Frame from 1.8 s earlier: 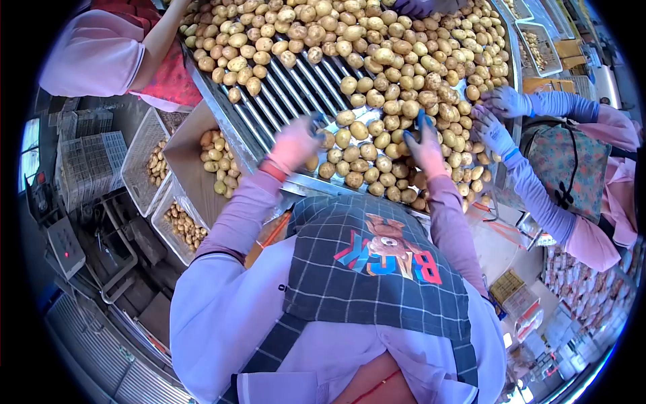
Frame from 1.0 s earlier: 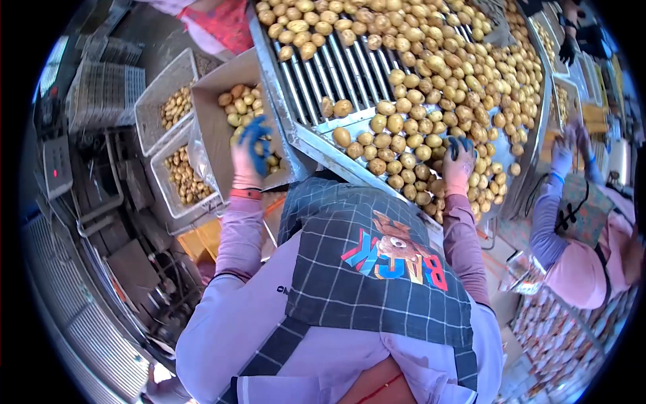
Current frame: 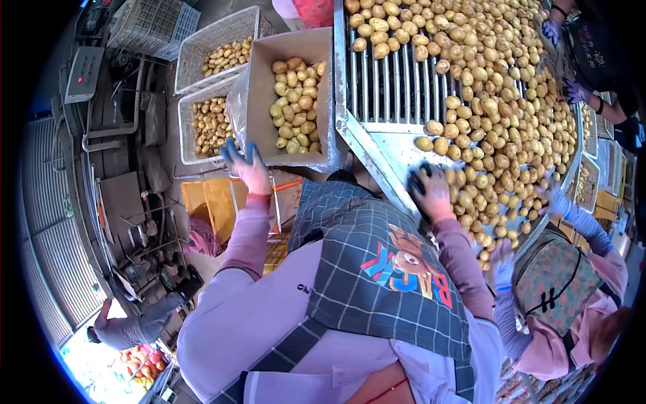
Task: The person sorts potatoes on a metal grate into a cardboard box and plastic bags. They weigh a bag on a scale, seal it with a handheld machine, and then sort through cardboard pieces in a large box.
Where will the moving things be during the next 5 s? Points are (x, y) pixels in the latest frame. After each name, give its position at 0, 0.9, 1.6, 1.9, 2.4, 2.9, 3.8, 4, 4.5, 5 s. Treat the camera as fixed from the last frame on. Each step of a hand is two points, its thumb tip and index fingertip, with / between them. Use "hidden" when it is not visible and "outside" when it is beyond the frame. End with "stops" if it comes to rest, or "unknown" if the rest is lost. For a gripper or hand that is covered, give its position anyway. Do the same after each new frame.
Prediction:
clear bag of potatoes: hidden hidden hidden hidden hidden hidden (452, 270) (452, 270) (441, 287) (395, 339)
metal bag-holder stand: hidden hidden hidden hidden hidden hidden (460, 284) (460, 285) (424, 298) (399, 344)
left hand: (254, 145)/(234, 140) (278, 3)/outside (478, 53)/(477, 42) (479, 130)/(485, 116) (384, 157)/(388, 128) (432, 96)/(427, 70) (467, 198)/(459, 184) (253, 247)/(209, 258) (326, 369)/(321, 367) (397, 357)/(394, 349)
right hand: (415, 185)/(416, 169) (444, 133)/(458, 119) (446, 222)/(457, 215) (493, 187)/(504, 184) (437, 212)/(444, 200) (470, 255)/(481, 249) (429, 273)/(441, 266) (430, 276)/(441, 270) (414, 299)/(419, 292) (423, 353)/(424, 348)

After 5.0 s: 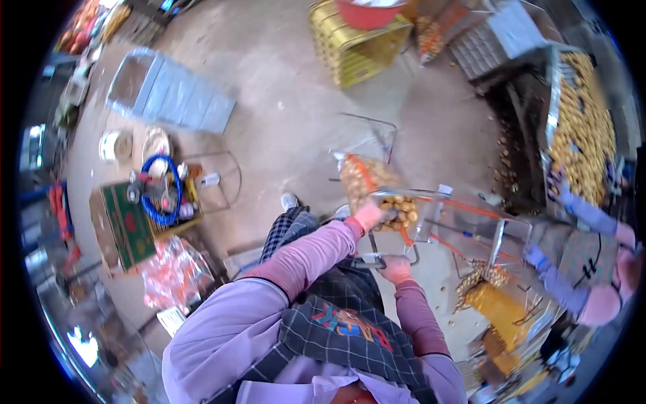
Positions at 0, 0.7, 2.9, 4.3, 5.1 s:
clear bag of potatoes: (382, 197) (280, 173) (238, 317) (241, 303) (241, 303)
metal bag-holder stand: (382, 207) (310, 172) (329, 135) stops
empty clear bag with orange stripes: hidden hidden hidden (166, 337) (335, 314)
left hand: (384, 210)/(380, 200) (277, 200)/(280, 198) (237, 365)/(237, 366) (206, 360)/(192, 357) (295, 310)/(297, 304)
right hand: (380, 263)/(387, 257) (314, 176)/(308, 166) (211, 304)/(214, 309) (186, 342)/(188, 343) (322, 304)/(296, 298)

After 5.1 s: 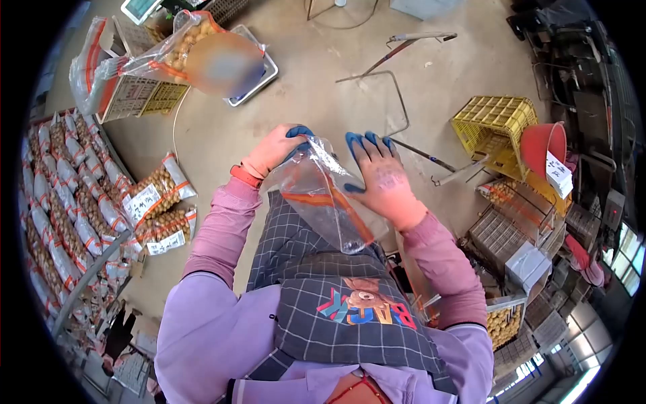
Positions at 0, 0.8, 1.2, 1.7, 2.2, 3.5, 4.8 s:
metal bag-holder stand: (406, 116) (406, 116) (406, 116) (406, 116) (406, 116) (405, 68) (129, 15)
empty clear bag with orange stripes: (325, 200) (377, 137) (405, 121) (445, 61) (425, 72) (402, 77) (135, 9)
left hand: (305, 140)/(310, 139) (365, 105)/(353, 83) (367, 103)/(361, 106) (391, 45)/(390, 39) (384, 83)/(380, 82) (397, 110)/(396, 115) (163, 37)/(173, 39)
right hand: (353, 180)/(354, 141) (387, 104)/(389, 103) (421, 91)/(416, 86) (448, 48)/(447, 48) (449, 80)/(450, 80) (447, 118)/(448, 112) outside

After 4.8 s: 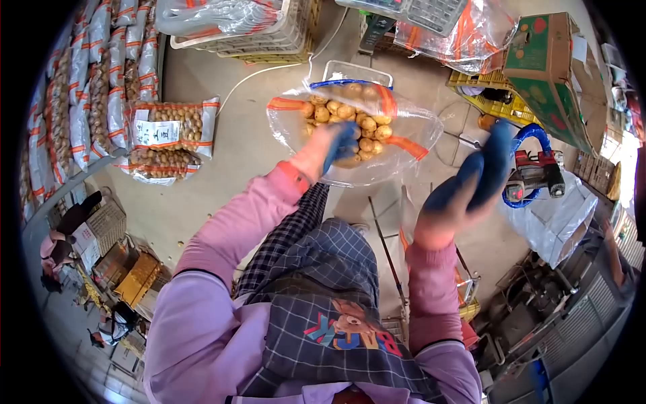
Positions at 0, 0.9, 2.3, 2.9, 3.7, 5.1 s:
metal bag-holder stand: (404, 263) (404, 263) (439, 309) (344, 350) hidden hidden
empty clear bag with orange stripes: (416, 237) (416, 237) (441, 305) (348, 342) hidden hidden
left hand: (356, 131)/(358, 136) (348, 121)/(366, 119) (338, 258)/(343, 245) (335, 322)/(339, 312) (361, 292)/(363, 276) (287, 107)/(287, 106)
right hand: (443, 144)/(471, 120) (373, 150)/(382, 133) (400, 314)/(409, 311) (310, 336)/(310, 332) (300, 329)/(296, 329) (322, 156)/(311, 139)

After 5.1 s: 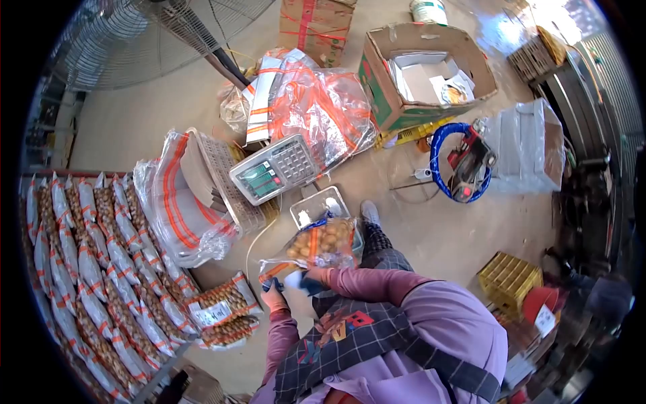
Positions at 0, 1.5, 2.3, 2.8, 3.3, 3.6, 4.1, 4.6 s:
clear bag of potatoes: (318, 247) (324, 248) (312, 258) (321, 252) (316, 246) (301, 261) (311, 258) (321, 256)
red and black handheld bag-sealing machine: (469, 165) (474, 178) (354, 228) (342, 236) (311, 262) (295, 274) (265, 300) (452, 189)
left hand: (274, 279)/(274, 278) (347, 272)/(319, 249) (348, 257)/(343, 243) (284, 300)/(285, 293) (293, 293)/(290, 284) (274, 304)/(270, 296) (293, 302)/(285, 293) (281, 285)/(278, 282)
right hand: (306, 292)/(296, 287) (480, 190)/(479, 188) (361, 245)/(360, 234) (348, 244)/(348, 236) (323, 271)/(319, 268) (308, 284)/(308, 281) (281, 311)/(274, 305) (457, 202)/(459, 190)

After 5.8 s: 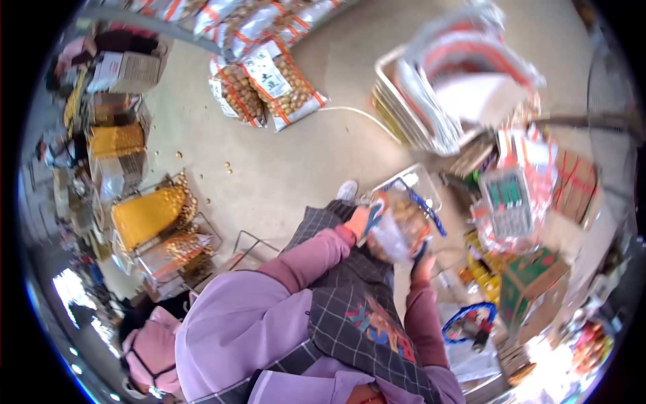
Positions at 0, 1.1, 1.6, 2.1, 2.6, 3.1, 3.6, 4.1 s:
bunch of white card sheets: hidden hidden (517, 311) (517, 311) (522, 303) (527, 307) (542, 306) (539, 307)
yellow and white wrapper: hidden hidden (515, 309) (515, 309) (515, 309) (540, 305) (565, 312) (565, 312)
left hand: (374, 207)/(377, 210) (430, 271)/(437, 263) (507, 311)/(506, 303) (534, 308)/(532, 299) (532, 302)/(532, 293) (534, 300)/(534, 289) (533, 308)/(547, 291) (533, 306)/(547, 292)
right hand: (420, 244)/(414, 243) (473, 317)/(470, 309) (529, 344)/(529, 340) (531, 295)/(529, 297) (532, 306)/(535, 302) (531, 310)/(530, 306) (554, 302)/(552, 295) (525, 289)/(516, 290)

